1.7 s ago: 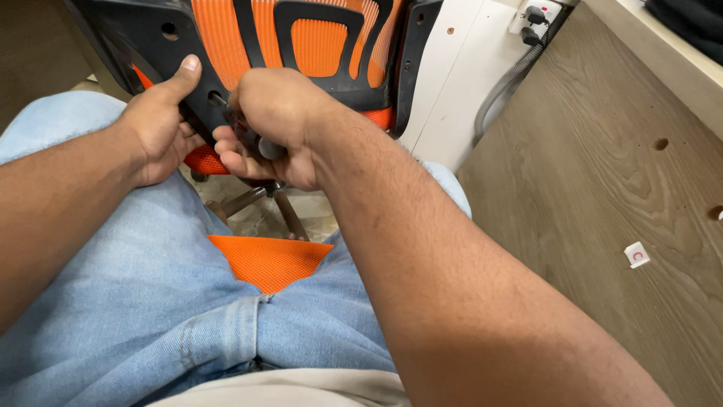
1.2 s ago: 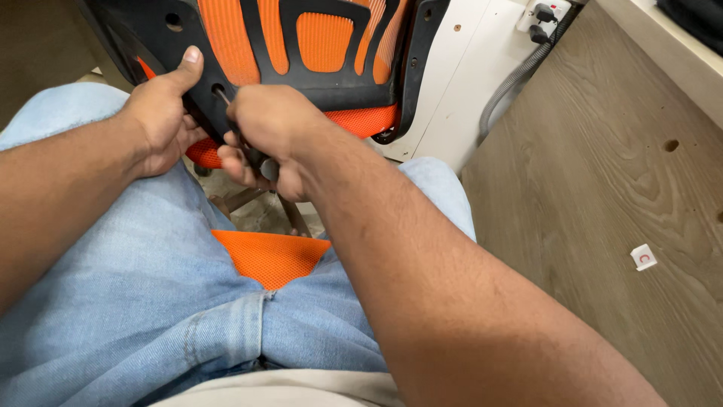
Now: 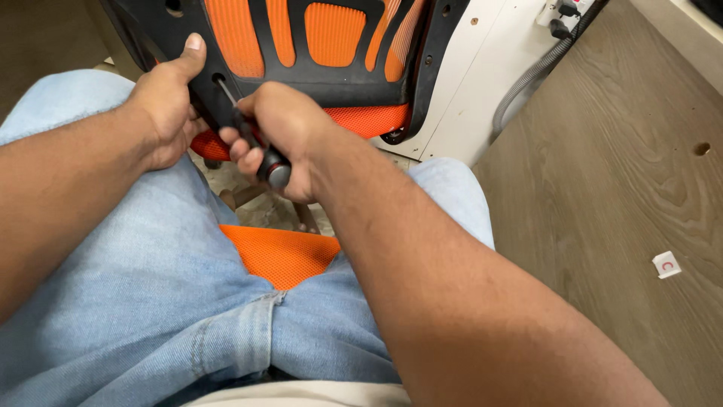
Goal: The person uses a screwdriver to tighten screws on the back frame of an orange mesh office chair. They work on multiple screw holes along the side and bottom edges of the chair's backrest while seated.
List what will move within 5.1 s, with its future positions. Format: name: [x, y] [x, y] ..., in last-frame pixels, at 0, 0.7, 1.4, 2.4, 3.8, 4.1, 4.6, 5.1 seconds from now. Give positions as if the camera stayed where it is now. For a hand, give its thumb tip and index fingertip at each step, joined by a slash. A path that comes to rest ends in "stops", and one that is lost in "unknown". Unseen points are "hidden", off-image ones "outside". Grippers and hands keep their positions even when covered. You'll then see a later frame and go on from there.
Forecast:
black-handled screwdriver: [251, 133] [254, 133] [270, 129] [274, 126] [263, 130] [273, 120] stops
right hand: [240, 104]/[222, 120] [236, 127]/[249, 147] [251, 126]/[274, 151] [266, 126]/[282, 150] [252, 113]/[250, 145] [247, 96]/[266, 95] [256, 108]/[260, 143] [261, 109]/[262, 143]

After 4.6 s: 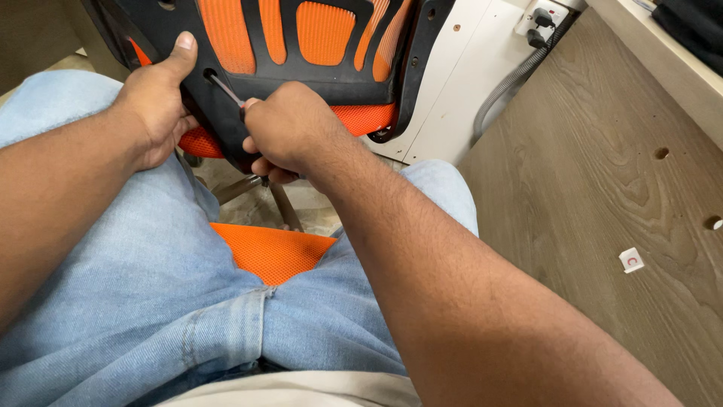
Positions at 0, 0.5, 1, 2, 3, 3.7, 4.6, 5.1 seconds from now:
black-handled screwdriver: [258, 121] [257, 120] [249, 130] [250, 130] [259, 136] [267, 134] [280, 142] [278, 143]
orange mesh office chair with black frame: [281, 50] [280, 48] [281, 49] [282, 52] [289, 55] [288, 56] [308, 66] [310, 62]
left hand: [183, 36]/[209, 68] [183, 35]/[209, 64] [183, 36]/[206, 69] [187, 37]/[204, 69] [193, 41]/[225, 68] [199, 41]/[208, 65] [227, 54]/[233, 75] [225, 48]/[214, 69]
right hand: [244, 104]/[247, 139] [250, 105]/[249, 139] [241, 107]/[228, 132] [246, 109]/[235, 134] [238, 140]/[246, 151] [263, 111]/[249, 141] [261, 147]/[275, 166] [256, 157]/[267, 169]

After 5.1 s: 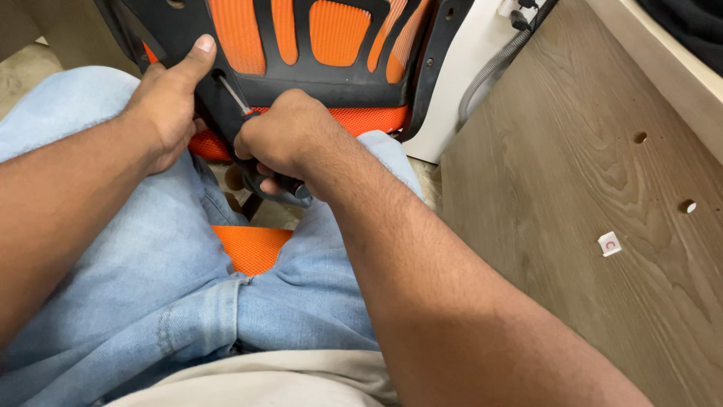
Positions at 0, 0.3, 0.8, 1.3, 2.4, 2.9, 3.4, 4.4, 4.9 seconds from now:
left hand: [202, 38]/[192, 61] [197, 47]/[208, 70] [208, 57]/[207, 86] [212, 64]/[206, 82] [211, 55]/[211, 84] [219, 54]/[198, 89] [212, 57]/[218, 86] [242, 95]/[231, 105] [249, 100]/[155, 79]
right hand: [240, 149]/[252, 161] [242, 125]/[264, 157] [245, 131]/[265, 153] [243, 142]/[274, 160] [226, 131]/[243, 150] [234, 135]/[257, 153] [239, 111]/[230, 134] [239, 99]/[232, 137] [232, 110]/[233, 124]

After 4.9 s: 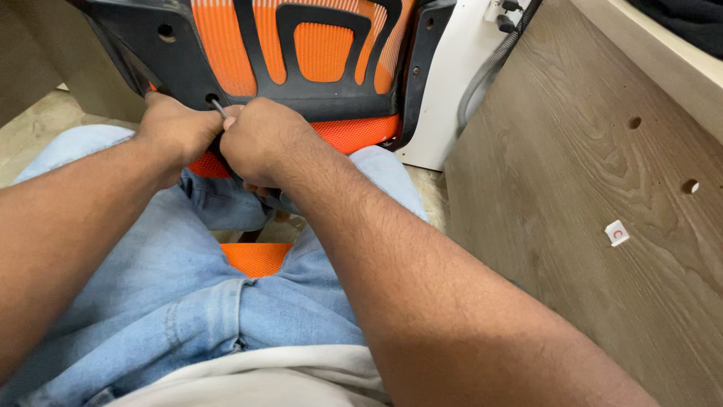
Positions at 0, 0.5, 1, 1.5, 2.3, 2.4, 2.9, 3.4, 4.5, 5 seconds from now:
black-handled screwdriver: [245, 150] [251, 146] [257, 142] [256, 143] [252, 155] [252, 155] [246, 158] [243, 152] [227, 150] [216, 159]
orange mesh office chair with black frame: [280, 70] [281, 67] [282, 69] [277, 70] [278, 72] [278, 70] [276, 71] [280, 71] [268, 69] [265, 64]
left hand: [243, 116]/[154, 103] [244, 107]/[182, 101] [246, 113]/[217, 120] [239, 114]/[206, 120] [241, 114]/[183, 114] [240, 113]/[185, 112] [238, 112]/[215, 119] [240, 109]/[212, 130] [221, 102]/[203, 101] [227, 98]/[206, 121]
right hand: [224, 125]/[227, 139] [232, 107]/[247, 159] [245, 147]/[259, 169] [241, 118]/[254, 153] [232, 153]/[245, 175] [236, 144]/[242, 176] [227, 137]/[238, 179] [219, 150]/[233, 171] [200, 126]/[202, 151] [199, 122]/[193, 141]

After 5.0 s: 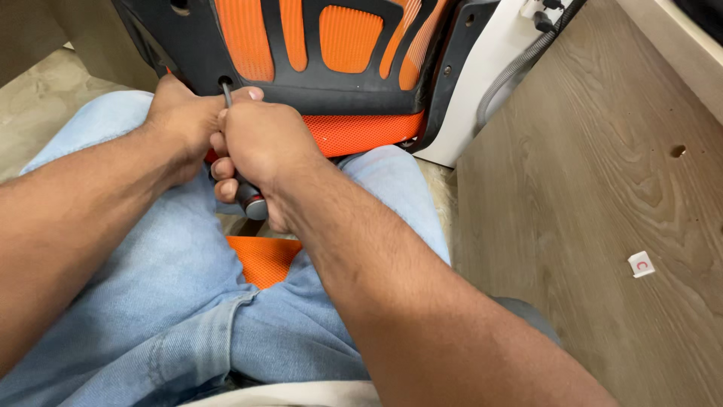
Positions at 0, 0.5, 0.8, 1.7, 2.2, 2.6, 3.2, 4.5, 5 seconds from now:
black-handled screwdriver: [239, 158] [264, 145] [247, 156] [241, 154] [265, 137] [267, 152] [248, 149] [246, 158] [255, 154]
left hand: [256, 90]/[232, 113] [239, 121]/[238, 123] [245, 116]/[230, 128] [253, 94]/[240, 112] [236, 100]/[240, 113] [246, 96]/[240, 109] [248, 90]/[236, 114] [244, 122]/[232, 135] [258, 102]/[238, 130]
right hand: [226, 117]/[217, 137] [252, 103]/[248, 111] [225, 129]/[223, 135] [224, 142]/[226, 156] [256, 108]/[240, 112] [245, 152]/[254, 159] [232, 147]/[226, 165] [210, 123]/[212, 144] [226, 139]/[229, 161]

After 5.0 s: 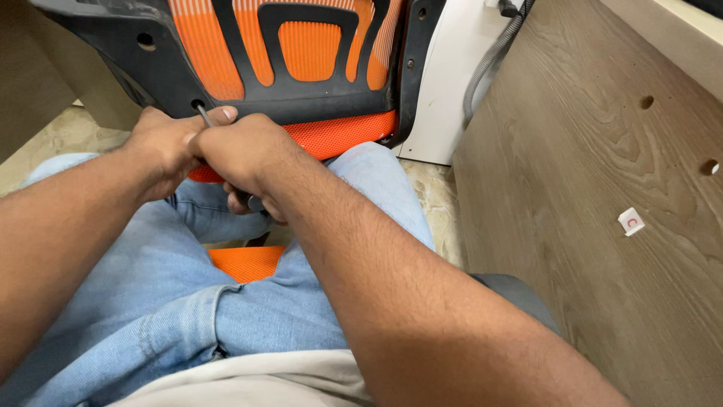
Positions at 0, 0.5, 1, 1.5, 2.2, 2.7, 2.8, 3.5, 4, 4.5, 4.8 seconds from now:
black-handled screwdriver: [227, 156] [230, 158] [239, 154] [241, 155] [239, 152] [238, 154] [237, 153] [235, 155] [241, 155] [243, 161] [230, 160]
left hand: [228, 112]/[216, 141] [229, 112]/[224, 136] [227, 113]/[222, 131] [229, 112]/[222, 132] [229, 112]/[225, 131] [225, 113]/[228, 122] [225, 111]/[225, 130] [225, 110]/[224, 128] [228, 110]/[224, 130] [233, 110]/[223, 117] [232, 114]/[174, 130]
right hand: [197, 145]/[204, 166] [198, 151]/[215, 170] [218, 154]/[244, 172] [226, 157]/[254, 141] [228, 128]/[245, 169] [221, 149]/[236, 147] [222, 150]/[232, 172] [222, 156]/[241, 150] [219, 152]/[236, 180] [238, 164]/[235, 189] [212, 172]/[237, 133]

